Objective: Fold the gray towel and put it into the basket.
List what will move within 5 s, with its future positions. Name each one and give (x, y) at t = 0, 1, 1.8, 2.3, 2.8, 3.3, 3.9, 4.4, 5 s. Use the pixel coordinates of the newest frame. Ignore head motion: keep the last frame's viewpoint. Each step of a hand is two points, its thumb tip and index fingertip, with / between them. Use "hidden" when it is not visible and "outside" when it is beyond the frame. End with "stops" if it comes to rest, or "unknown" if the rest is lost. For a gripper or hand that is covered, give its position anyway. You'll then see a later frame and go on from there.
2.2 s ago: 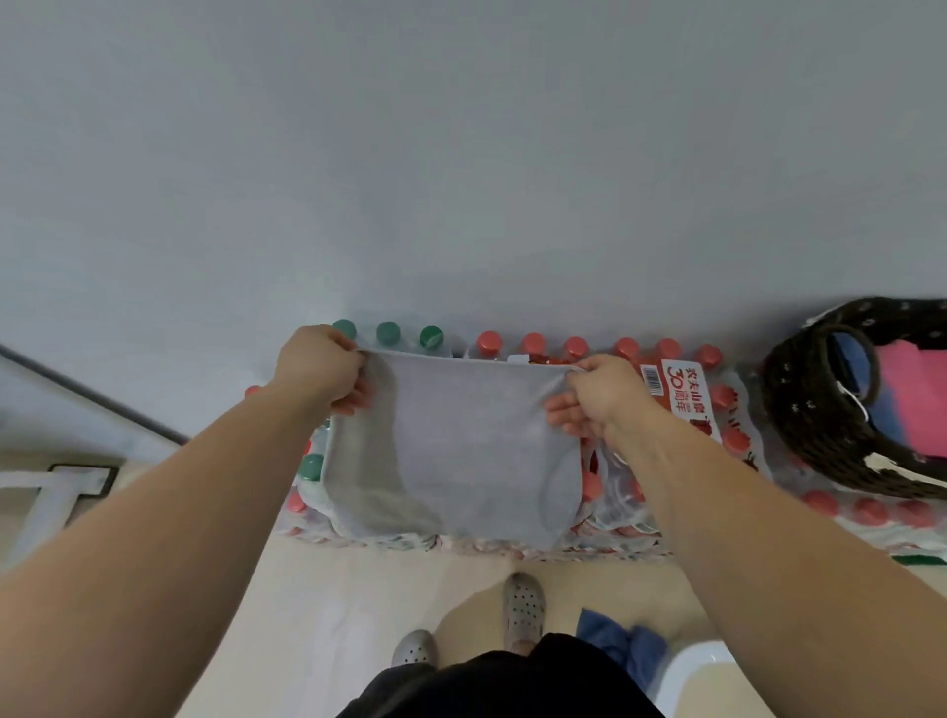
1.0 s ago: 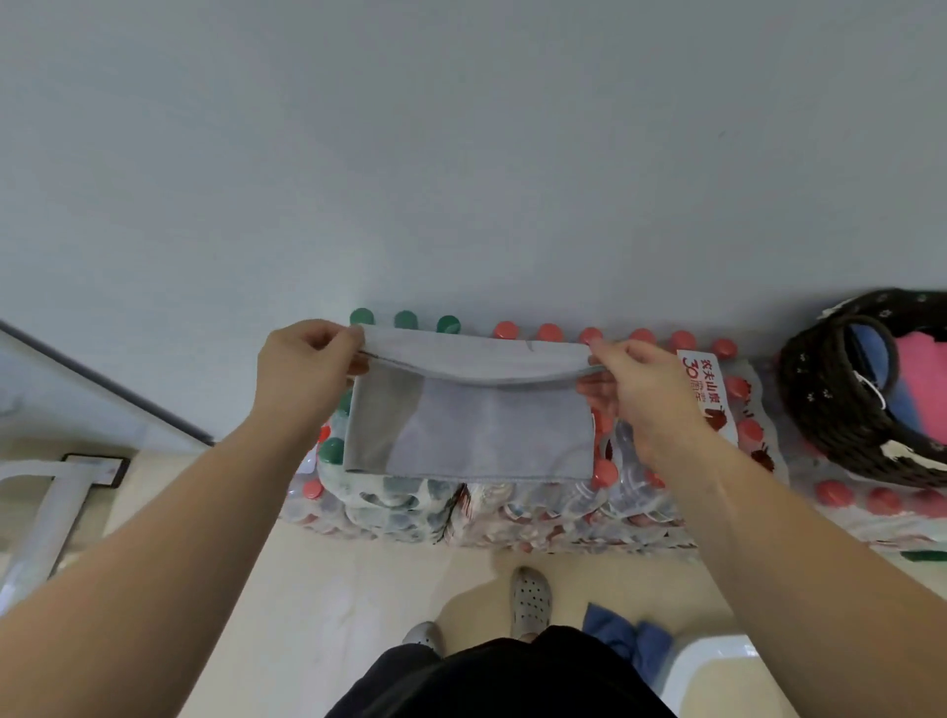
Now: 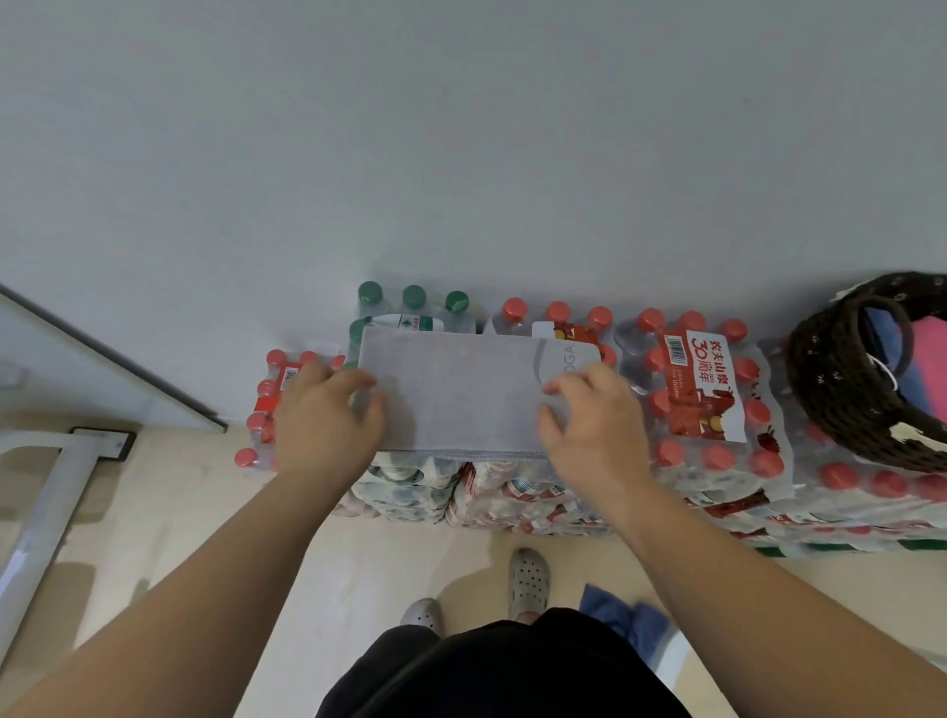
gray towel: (473, 394) (473, 394) (482, 401) (479, 389) (536, 385) (553, 384) (576, 385) (576, 385) (553, 392)
left hand: (371, 393)/(370, 383) (444, 373)/(413, 326) (396, 364)/(383, 350) (394, 338)/(392, 320) (540, 336)/(540, 310) (566, 384)/(568, 360) (617, 424)/(584, 341) (601, 418)/(560, 334) (533, 409)/(488, 387)
right hand: (543, 404)/(550, 387) (523, 399)/(560, 338) (438, 391)/(483, 336) (432, 379)/(481, 332) (583, 360)/(576, 347) (584, 382)/(578, 404) (599, 376)/(597, 353) (585, 403)/(582, 346) (548, 390)/(551, 332)

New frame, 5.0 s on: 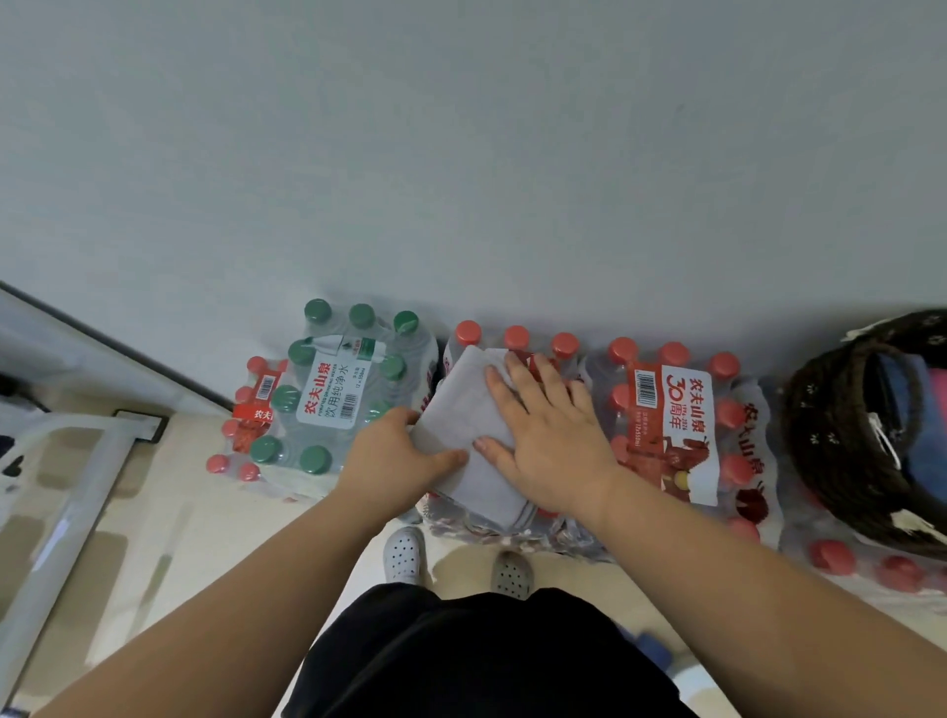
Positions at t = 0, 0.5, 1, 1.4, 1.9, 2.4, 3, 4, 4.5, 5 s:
gray towel: (479, 437) (512, 422) (512, 418) (508, 403) (513, 378) (511, 392) (511, 392) (511, 404) (548, 401) (766, 418)
left hand: (464, 451)/(426, 420) (477, 390)/(485, 348) (492, 448)/(497, 339) (492, 396)/(495, 348) (471, 396)/(485, 361) (523, 441)/(509, 363) (516, 425)/(507, 345) (495, 422)/(506, 362) (542, 412)/(561, 330) (765, 428)/(794, 336)
right hand: (478, 432)/(495, 364) (539, 433)/(574, 418) (528, 451)/(557, 335) (526, 413)/(539, 344) (535, 438)/(545, 364) (532, 451)/(537, 389) (492, 409)/(530, 341) (503, 426)/(530, 380) (574, 399)/(600, 322) (814, 369)/(824, 320)

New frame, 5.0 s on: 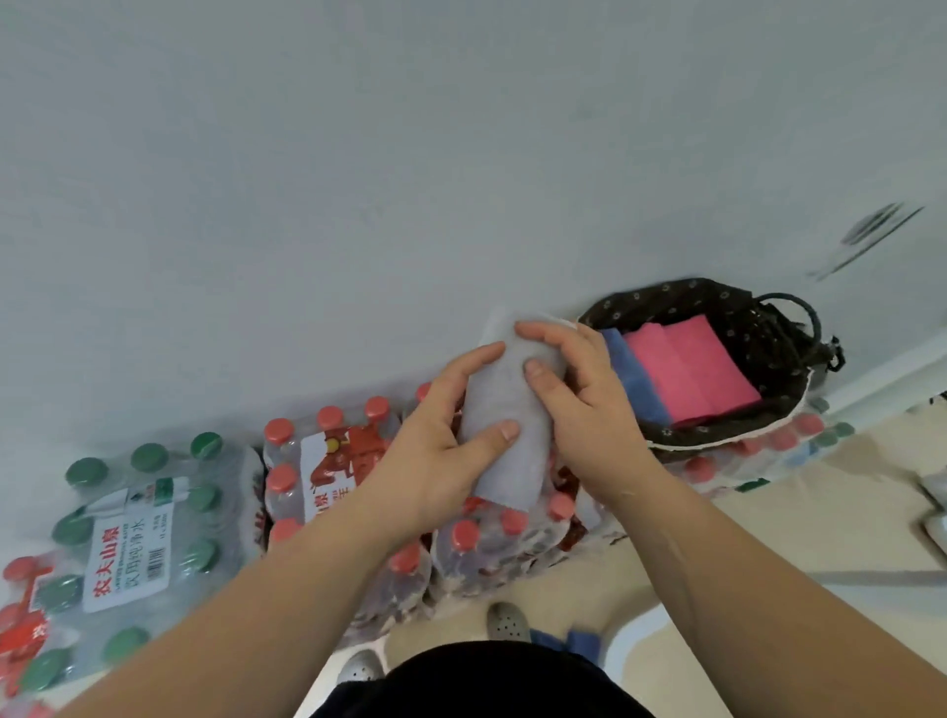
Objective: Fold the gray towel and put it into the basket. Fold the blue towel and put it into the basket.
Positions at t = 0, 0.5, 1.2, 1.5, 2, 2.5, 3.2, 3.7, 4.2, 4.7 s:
gray towel: (512, 412) (677, 344) (648, 362) (638, 371) (637, 374) (627, 376) (641, 365) stops
left hand: (511, 419)/(502, 348) (661, 374)/(649, 318) (668, 365)/(628, 335) (664, 394)/(622, 329) (666, 397)/(612, 324) (627, 391)/(599, 341) (650, 374)/(629, 318) (608, 548)/(603, 494) (593, 700)/(601, 646) (549, 690)/(555, 662)
right hand: (527, 366)/(517, 331) (676, 311)/(677, 282) (622, 345)/(612, 324) (618, 360)/(603, 333) (649, 419)/(613, 335) (632, 397)/(604, 340) (654, 363)/(653, 306) (639, 539)/(662, 503) outside/(638, 691) outside/(589, 705)

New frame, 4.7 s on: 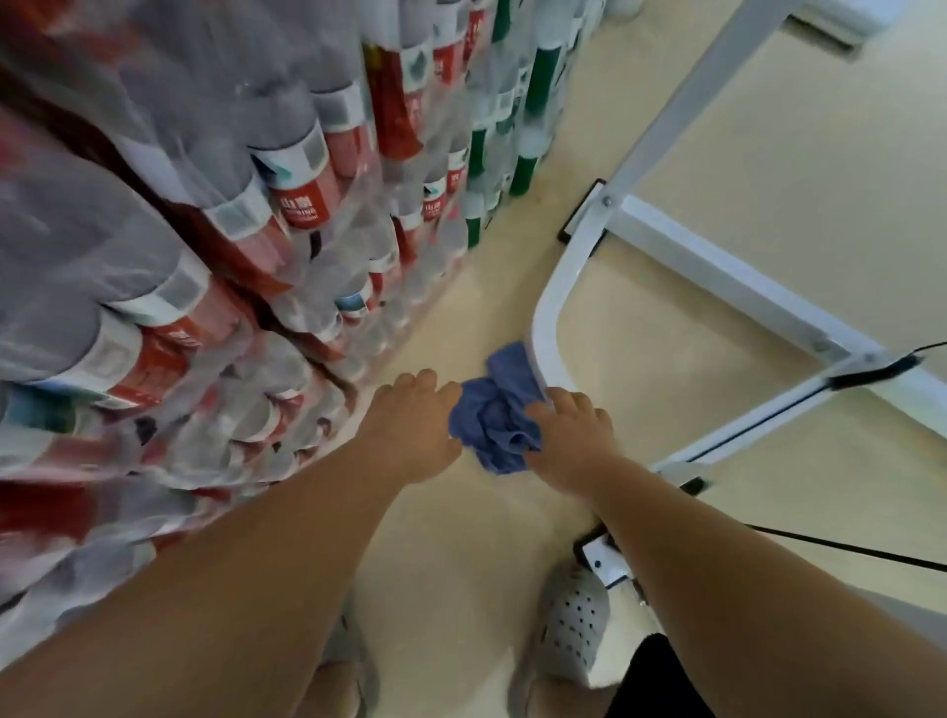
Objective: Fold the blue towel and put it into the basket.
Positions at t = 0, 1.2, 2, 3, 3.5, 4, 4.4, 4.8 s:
blue towel: (499, 412) (494, 406) (115, 423) outside outside outside outside hidden
left hand: (458, 435)/(451, 396) (475, 443)/(475, 430) unknown
right hand: (528, 448)/(529, 412) (533, 483)/(465, 439) unknown

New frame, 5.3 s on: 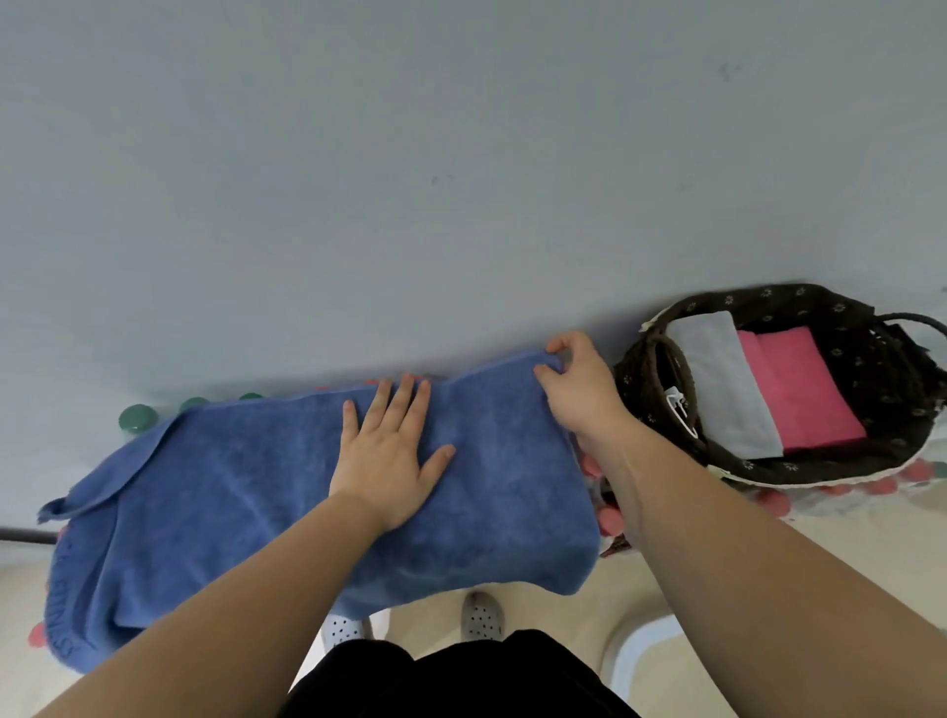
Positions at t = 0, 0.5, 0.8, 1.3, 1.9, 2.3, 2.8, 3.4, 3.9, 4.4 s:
blue towel: (326, 496) (331, 495) (343, 490) (364, 501) (330, 501) (300, 509) (294, 506) (295, 503) (287, 508) (276, 512)
left hand: (449, 441)/(422, 381) (379, 386)/(375, 391) (389, 369)/(385, 370) (202, 508)/(190, 490) (88, 558)/(71, 562) (68, 492)/(78, 467) (72, 501)/(45, 502) (36, 613)/(42, 602) (23, 609)/(48, 543) (40, 623)/(45, 590)
right hand: (543, 366)/(545, 355) (554, 376)/(544, 368) (537, 374)/(544, 358) (339, 465)/(336, 433) (97, 536)/(94, 516) (102, 448)/(97, 450) (119, 422)/(96, 409) (97, 416)/(118, 398) (92, 472)/(86, 463) (88, 440)/(73, 469)

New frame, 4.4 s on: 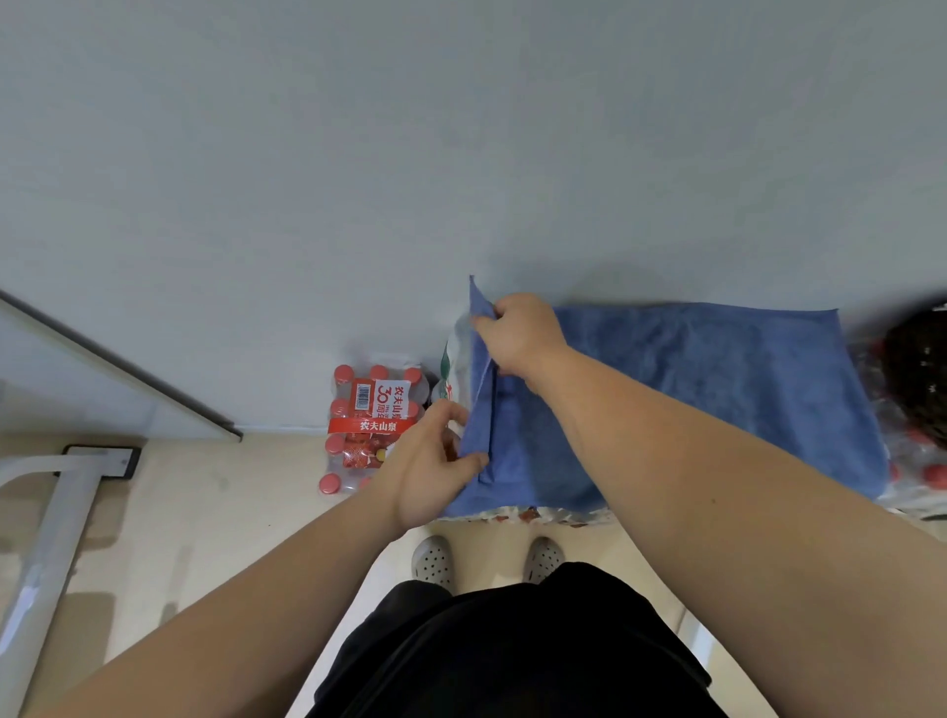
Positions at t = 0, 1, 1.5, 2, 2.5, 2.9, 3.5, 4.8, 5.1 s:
blue towel: (666, 403) (696, 398) (745, 397) (748, 404) (729, 413) (743, 414) (786, 429) (646, 516) (666, 520)
left hand: (478, 455)/(475, 432) (685, 455)/(688, 439) (838, 453)/(846, 444) (905, 455)/(907, 444) (775, 363)/(776, 364) (690, 350)/(647, 338) (704, 345)/(691, 286) (488, 437)/(514, 438) (498, 440)/(526, 458)
right hand: (484, 320)/(499, 339) (672, 277)/(676, 299) (817, 296)/(850, 315) (869, 313)/(860, 326) (827, 355)/(852, 318) (827, 366)/(828, 346) (865, 377)/(857, 345) (815, 523)/(828, 528) (850, 522)/(834, 525)

